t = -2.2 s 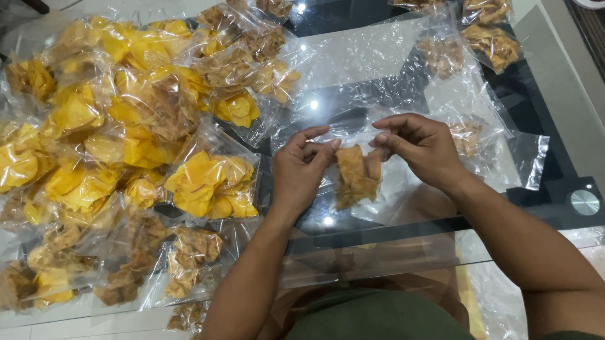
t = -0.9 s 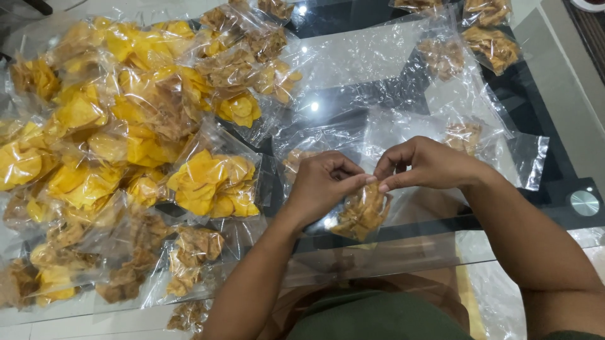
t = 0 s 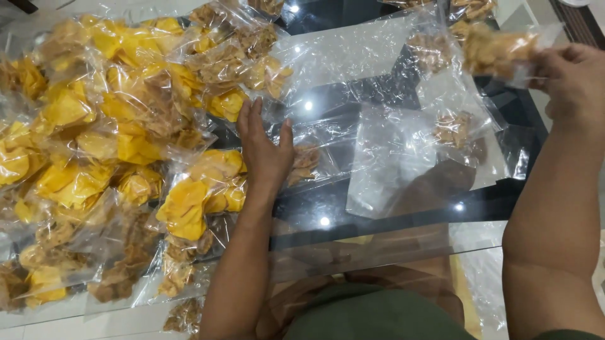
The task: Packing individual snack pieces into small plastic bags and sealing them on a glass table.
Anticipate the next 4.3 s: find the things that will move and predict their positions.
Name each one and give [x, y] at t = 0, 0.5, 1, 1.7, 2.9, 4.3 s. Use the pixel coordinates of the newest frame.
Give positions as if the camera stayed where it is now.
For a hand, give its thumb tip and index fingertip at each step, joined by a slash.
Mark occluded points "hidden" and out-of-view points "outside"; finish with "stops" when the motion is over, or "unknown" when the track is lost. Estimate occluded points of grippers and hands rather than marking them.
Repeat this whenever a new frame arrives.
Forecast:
small clear bag of brown chips: [503, 53] [432, 97] [345, 139] [305, 132] [306, 131] [308, 112]
large clear plastic bag: [389, 96] [396, 115] [401, 142] [400, 146] [406, 149] [409, 145]
left hand: [286, 121]/[260, 99] [291, 126]/[269, 99] [286, 128]/[275, 97] [288, 128]/[280, 98] [341, 152]/[326, 123] [350, 153]/[336, 113]
right hand: [541, 40]/[546, 51] [473, 81]/[479, 85] [393, 133]/[393, 137] [345, 123]/[348, 132] [344, 122]/[344, 126] [567, 89]/[515, 100]

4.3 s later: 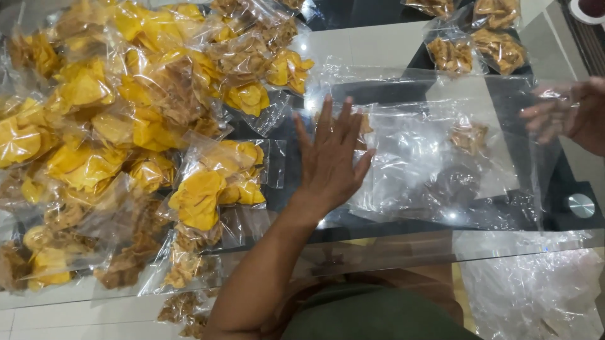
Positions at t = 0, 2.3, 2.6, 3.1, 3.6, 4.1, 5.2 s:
small clear bag of brown chips: [468, 138] hidden [375, 161] [354, 152] [361, 146] [360, 144] [361, 140]
large clear plastic bag: [430, 146] [429, 109] [437, 97] stops
left hand: [369, 150]/[358, 109] [400, 171]/[385, 108] [389, 154]/[387, 135] [355, 115]/[354, 108] [345, 112]/[344, 107] [342, 110]/[331, 105] [349, 121]/[349, 103]

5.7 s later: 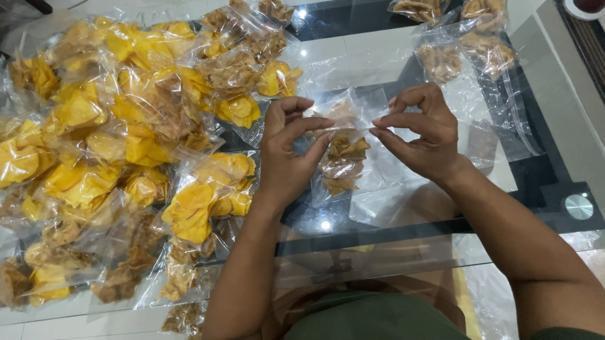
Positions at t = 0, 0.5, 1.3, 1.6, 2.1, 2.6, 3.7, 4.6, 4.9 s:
small clear bag of brown chips: [346, 147] [347, 148] [346, 149] [346, 139] [346, 114] [342, 124] [340, 128] [339, 132] [372, 98]
left hand: [333, 131]/[331, 121] [336, 135]/[333, 117] [337, 133]/[332, 121] [335, 132]/[329, 123] [323, 126]/[324, 116] [324, 127]/[324, 127] [324, 129]/[308, 121] [315, 128]/[324, 130] [304, 113]/[314, 116]
right hand: [375, 123]/[377, 121] [375, 130]/[378, 123] [376, 126]/[381, 97] [373, 129]/[375, 118] [371, 120]/[371, 113] [372, 118]/[370, 119] [363, 122]/[369, 128] [359, 137]/[360, 117] [393, 105]/[398, 94]

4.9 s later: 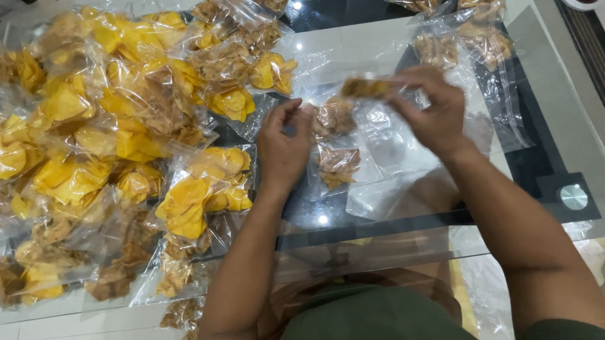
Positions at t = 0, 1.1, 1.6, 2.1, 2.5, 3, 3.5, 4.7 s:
small clear bag of brown chips: [368, 89] [538, 75] [530, 92] [522, 115] [522, 109] [460, 124] [463, 130] [354, 98]
large clear plastic bag: [416, 102] [416, 102] [417, 106] [418, 110] [420, 120] [422, 132] [427, 131] [410, 135]
left hand: [299, 105]/[309, 108] [347, 154]/[321, 103] [365, 160]/[354, 118] [355, 149]/[323, 103] [349, 150]/[323, 103] [342, 154]/[322, 101] [343, 148]/[318, 99] [345, 157]/[319, 100]
right hand: [389, 96]/[394, 85] [555, 74]/[563, 81] [545, 95]/[559, 102] [536, 128]/[561, 114] [545, 118]/[560, 105] [489, 125]/[481, 117] [490, 129]/[482, 116] [378, 96]/[378, 92]

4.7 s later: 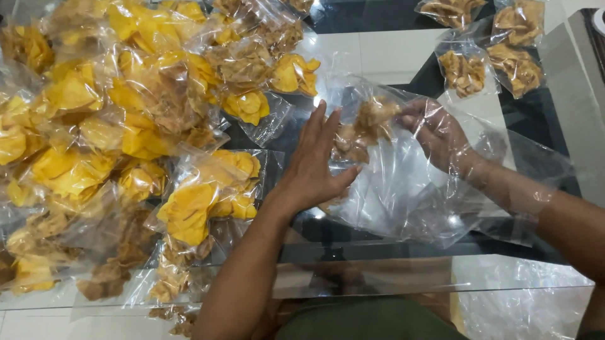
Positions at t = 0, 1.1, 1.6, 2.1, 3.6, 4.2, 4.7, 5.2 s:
small clear bag of brown chips: [462, 71] [462, 71] [462, 71] [462, 71] [462, 71] [462, 71] [452, 59] [456, 111]
large clear plastic bag: [435, 165] [429, 173] [427, 172] [432, 183] [428, 194] [439, 175] [439, 161] [454, 151]
left hand: [360, 176]/[339, 113] [377, 177]/[358, 128] [376, 178]/[358, 131] [370, 174]/[359, 124] [398, 204]/[366, 153] [423, 192]/[394, 132] [428, 188]/[406, 130] [427, 137]/[402, 82]
right hand: [400, 114]/[399, 109] [409, 162]/[407, 128] [385, 160]/[371, 122] [455, 188]/[446, 144] [542, 160]/[551, 136] [474, 78]/[491, 55] [437, 80]/[470, 32] [428, 112]/[510, 42]

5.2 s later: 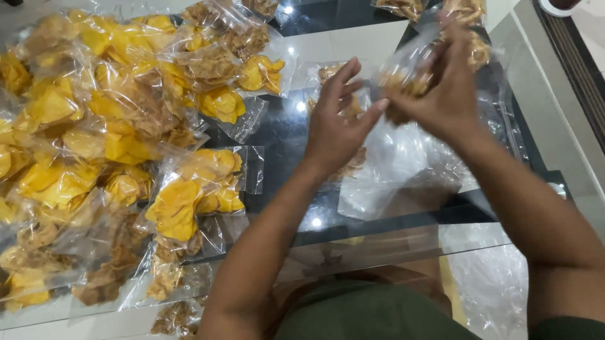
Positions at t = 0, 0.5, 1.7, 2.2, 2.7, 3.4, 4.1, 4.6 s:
small clear bag of brown chips: [408, 83] [347, 141] [348, 162] [349, 162] stops
left hand: [386, 109]/[358, 62] [330, 98]/[334, 100] [343, 119]/[339, 113] [341, 121]/[339, 108] [330, 124]/[340, 114] [339, 122]/[339, 116] [340, 126]/[341, 114] [330, 126]/[337, 112]
right hand: [386, 88]/[442, 15] [363, 95]/[360, 85] [347, 119]/[346, 109] [354, 119]/[348, 108] [359, 121]/[354, 116] [358, 119]/[352, 117] [355, 124]/[350, 111] [359, 121]/[354, 110]

